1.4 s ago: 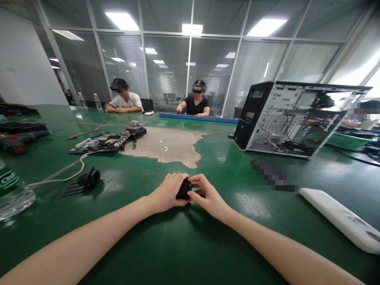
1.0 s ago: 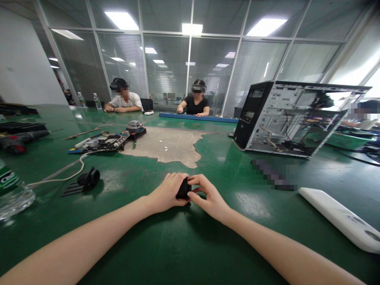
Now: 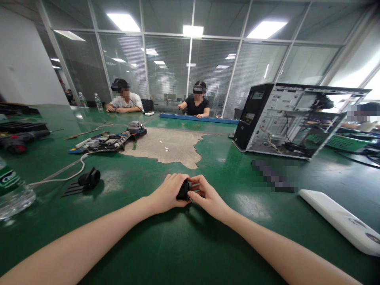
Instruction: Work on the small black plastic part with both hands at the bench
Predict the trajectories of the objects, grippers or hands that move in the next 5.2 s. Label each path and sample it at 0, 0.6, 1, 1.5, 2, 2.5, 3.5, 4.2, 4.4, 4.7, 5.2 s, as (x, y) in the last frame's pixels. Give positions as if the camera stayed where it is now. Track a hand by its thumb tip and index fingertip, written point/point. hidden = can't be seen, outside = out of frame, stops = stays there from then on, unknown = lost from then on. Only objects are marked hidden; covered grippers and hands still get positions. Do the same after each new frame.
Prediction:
black plastic ring nut: (189, 188) (190, 188) (190, 188) (190, 188) (198, 183) (189, 187) stops
right hand: (190, 194)/(189, 184) (190, 193)/(189, 182) (190, 192)/(190, 185) (190, 194)/(189, 185) (197, 184)/(199, 178) (187, 191)/(190, 185) (189, 191)/(190, 185) (189, 190)/(190, 183) (189, 193)/(191, 186) stops

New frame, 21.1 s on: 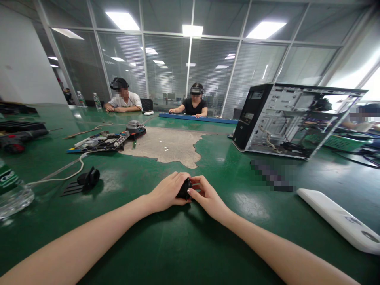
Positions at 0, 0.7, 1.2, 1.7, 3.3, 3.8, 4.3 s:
black plastic pronged part: (183, 189) (183, 189) (184, 189) (185, 187) (184, 186) (188, 178) (189, 176)
black plastic ring nut: (189, 186) (189, 185) (190, 186) (190, 184) (191, 185) (193, 177) (194, 175)
left hand: (189, 200)/(192, 180) (189, 200)/(192, 180) (190, 200)/(191, 180) (191, 198)/(191, 178) (136, 206)/(146, 189) (194, 190)/(196, 173) (191, 183)/(197, 167)
right hand: (190, 190)/(190, 183) (188, 191)/(191, 186) (190, 189)/(191, 183) (191, 188)/(190, 182) (271, 214)/(263, 205) (193, 174)/(193, 176) (193, 179)/(192, 168)

